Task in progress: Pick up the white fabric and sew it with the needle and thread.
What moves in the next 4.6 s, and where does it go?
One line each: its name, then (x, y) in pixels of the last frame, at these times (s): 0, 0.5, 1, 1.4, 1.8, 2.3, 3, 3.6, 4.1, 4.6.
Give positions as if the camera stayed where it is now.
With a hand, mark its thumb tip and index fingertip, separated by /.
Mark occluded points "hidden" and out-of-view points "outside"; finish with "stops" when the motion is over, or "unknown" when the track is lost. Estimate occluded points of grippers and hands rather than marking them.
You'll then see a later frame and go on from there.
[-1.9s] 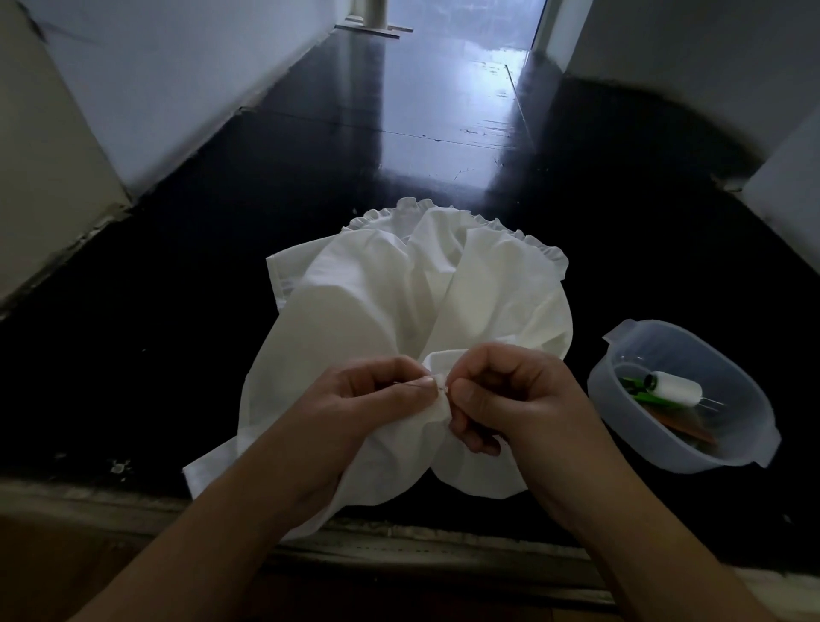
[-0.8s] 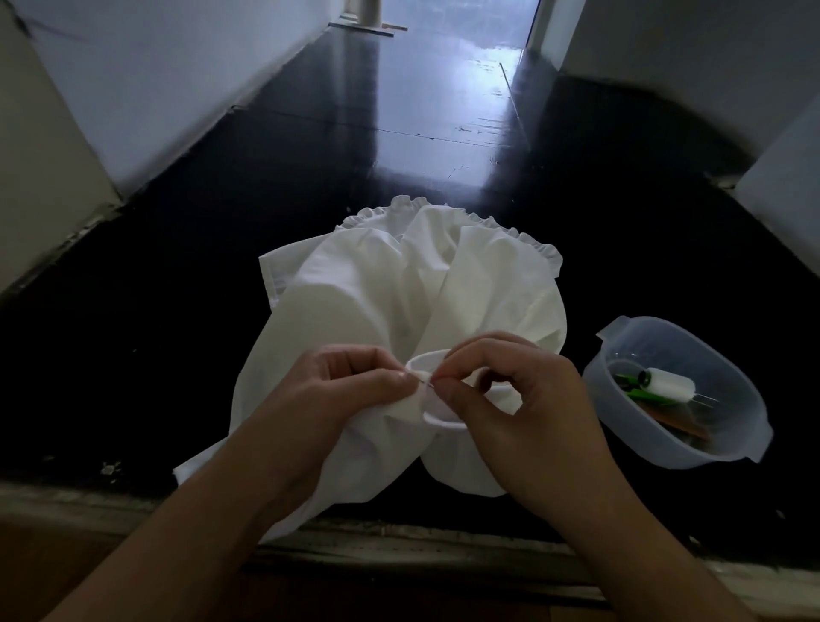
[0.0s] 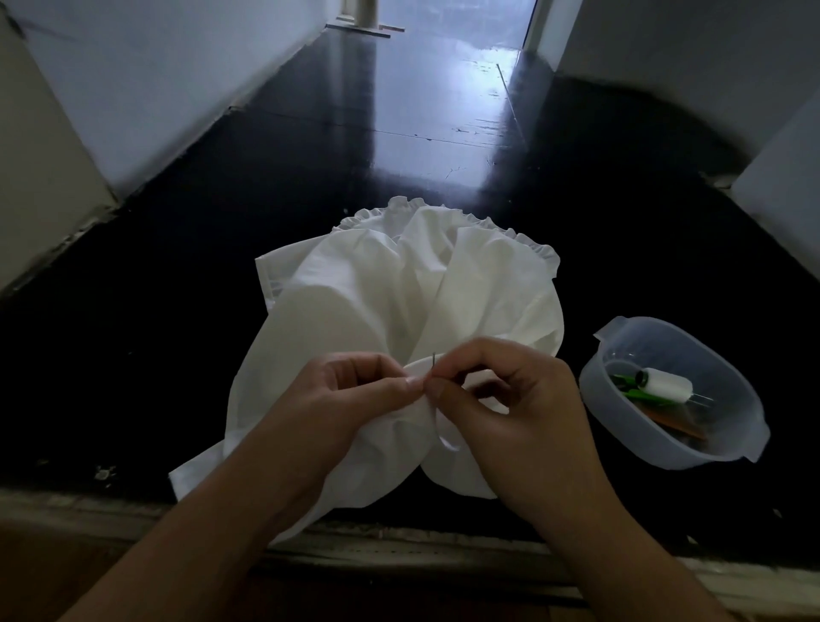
sewing needle with white thread: (433, 365) (513, 369) (515, 295) (516, 330) (516, 359) (486, 378) (465, 381) (486, 368) (509, 350) (497, 349)
left hand: (432, 383)/(424, 403) (404, 382)/(399, 404) (447, 415)/(453, 420) (423, 398)/(422, 411) (417, 395)/(417, 410) (424, 398)/(421, 413) (422, 398)/(421, 414) (414, 392)/(414, 409) (387, 377)/(404, 338) (405, 384)/(409, 323)
right hand: (428, 381)/(426, 386) (521, 318)/(518, 329) (511, 322)/(506, 337) (444, 392)/(455, 406) (492, 374)/(485, 366) (451, 387)/(456, 400) (434, 399)/(433, 394) (480, 389)/(484, 405) (486, 354)/(481, 363) (446, 356)/(450, 360)

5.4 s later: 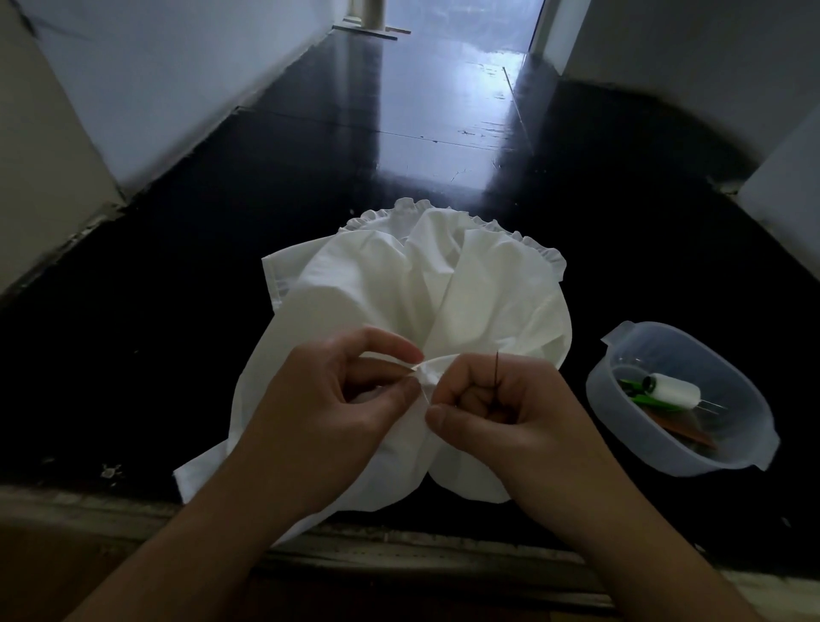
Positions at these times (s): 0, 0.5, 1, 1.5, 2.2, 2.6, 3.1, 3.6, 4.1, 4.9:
sewing needle with white thread: (496, 372) (518, 351) (535, 346) (505, 375) (462, 416) (519, 365) hidden hidden hidden (504, 356)
left hand: (416, 385)/(422, 360) (422, 391)/(427, 355) (417, 385)/(425, 356) (416, 386)/(424, 361) (399, 367)/(405, 354) (412, 385)/(421, 359) (422, 390)/(425, 403) (419, 384)/(422, 396) (416, 377)/(417, 393) (407, 384)/(408, 401)
right hand: (427, 414)/(445, 435) (444, 374)/(452, 388) (487, 346)/(489, 344) (430, 401)/(442, 410) (434, 500)/(452, 502) (472, 361)/(454, 358) (457, 365)/(460, 385) (424, 398)/(452, 407) (463, 381)/(472, 391) (447, 386)/(452, 399)

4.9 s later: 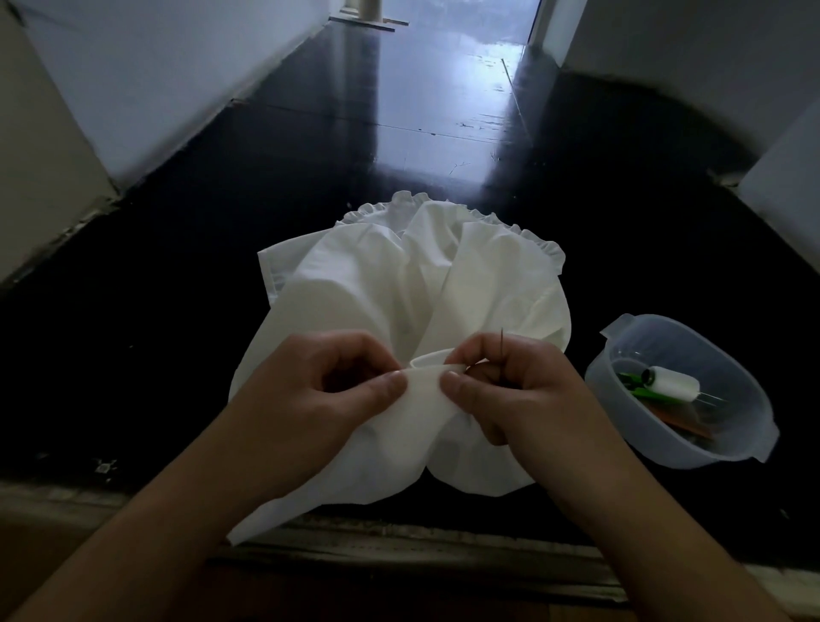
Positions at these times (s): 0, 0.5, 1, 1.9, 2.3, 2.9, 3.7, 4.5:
sewing needle with white thread: (501, 349) (506, 346) (500, 327) (438, 377) (440, 377) (436, 378) (437, 376) (441, 383)
left hand: (403, 377)/(403, 394) (419, 386)/(423, 405) (404, 371)/(417, 389) (405, 375)/(424, 387) (408, 379)/(424, 390) (411, 385)/(430, 395) (415, 377)/(421, 401) (413, 378)/(420, 405)
right hand: (443, 379)/(448, 392) (453, 375)/(446, 380) (486, 345)/(474, 333) (450, 378)/(463, 400) (450, 375)/(460, 398) (450, 382)/(445, 396) (440, 381)/(444, 386) (445, 383)/(458, 409)

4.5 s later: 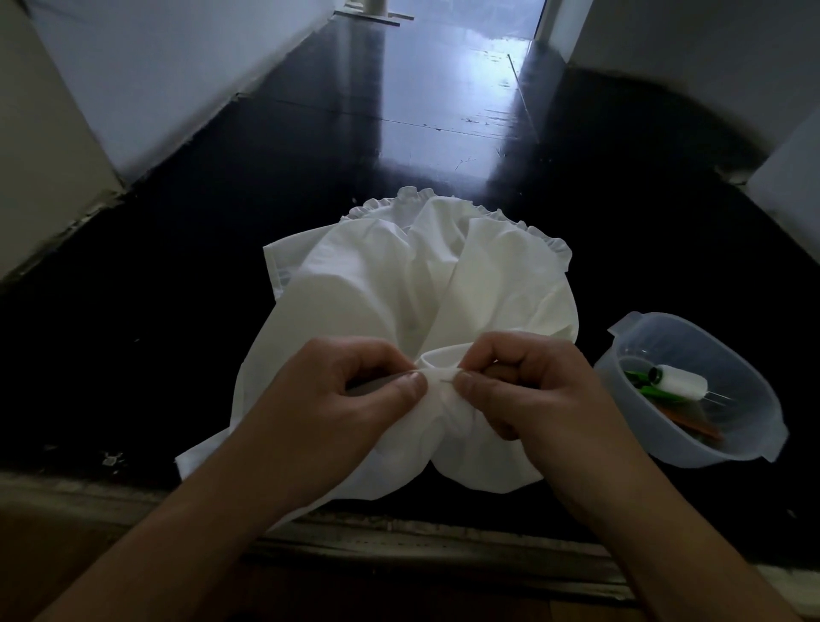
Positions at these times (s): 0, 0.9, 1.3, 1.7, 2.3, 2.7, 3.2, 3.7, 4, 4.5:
sewing needle with white thread: (450, 378) (453, 382) (452, 393) (444, 397) (444, 376) (433, 370) (417, 359) (474, 359) (551, 299) (463, 369)
left hand: (421, 374)/(428, 401) (427, 374)/(431, 400) (433, 386)/(436, 413) (440, 394)/(438, 416) (425, 378)/(433, 392) (423, 377)/(435, 388) (437, 383)/(431, 392) (433, 387)/(436, 406) (423, 373)/(421, 397) (455, 390)/(466, 386)
right hand: (453, 379)/(467, 404) (464, 392)/(463, 394) (459, 397)/(462, 403) (447, 399)/(434, 394) (467, 384)/(468, 391) (450, 381)/(456, 387) (451, 374)/(445, 367) (470, 352)/(484, 357) (543, 314)/(548, 325) (491, 365)/(494, 383)

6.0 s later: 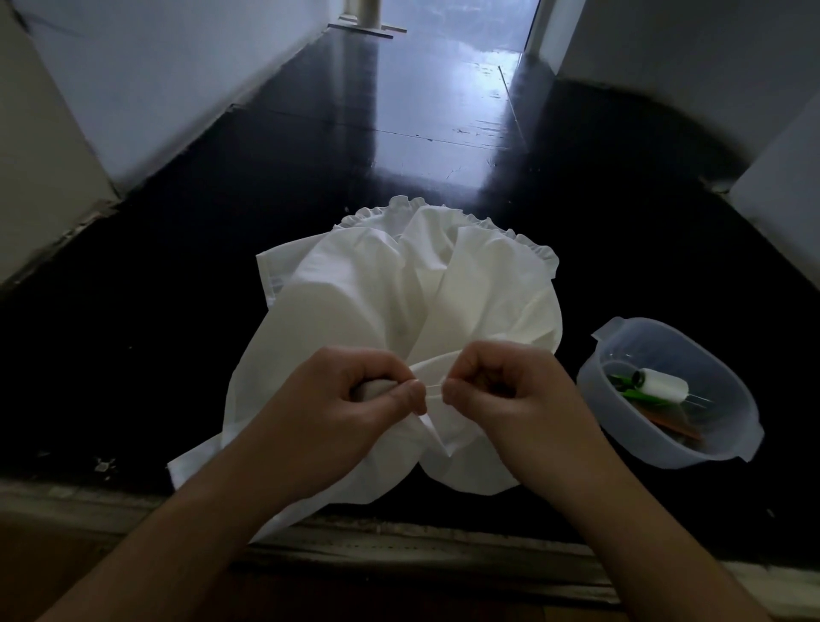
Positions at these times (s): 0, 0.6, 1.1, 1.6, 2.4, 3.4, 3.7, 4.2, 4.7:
sewing needle with white thread: (436, 385) (526, 341) (537, 355) hidden hidden (471, 339) (465, 356) (420, 379) (420, 384)
left hand: (424, 385)/(425, 410) (405, 372)/(410, 402) (405, 373)/(409, 401) (413, 386)/(425, 346) (398, 386)/(408, 369) (406, 381)/(413, 398) (400, 373)/(413, 389) stops
right hand: (444, 384)/(453, 405) (512, 376)/(529, 398) (521, 376)/(529, 397) (439, 366)/(437, 356) (445, 374)/(450, 392) (453, 364)/(445, 355) (466, 353)/(458, 370) (429, 389)/(434, 416) (430, 390)/(437, 416)

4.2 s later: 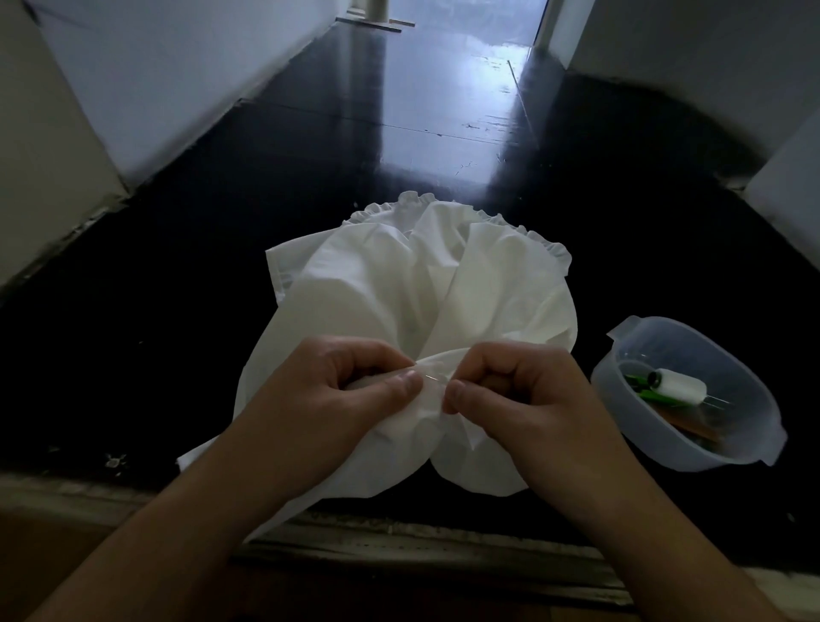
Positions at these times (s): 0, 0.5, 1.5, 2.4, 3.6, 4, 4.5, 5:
left hand: (413, 372)/(430, 388) (416, 375)/(432, 393) (417, 377)/(431, 393) (425, 372)/(420, 399) (417, 379)/(417, 402) (415, 378)/(420, 402) (420, 378)/(426, 399) (427, 383)/(435, 402)
right hand: (446, 388)/(451, 416) (446, 390)/(455, 416) (445, 390)/(453, 418) (447, 387)/(454, 403) (453, 394)/(456, 413) (450, 393)/(452, 399) (445, 392)/(446, 396) (428, 386)/(418, 374)

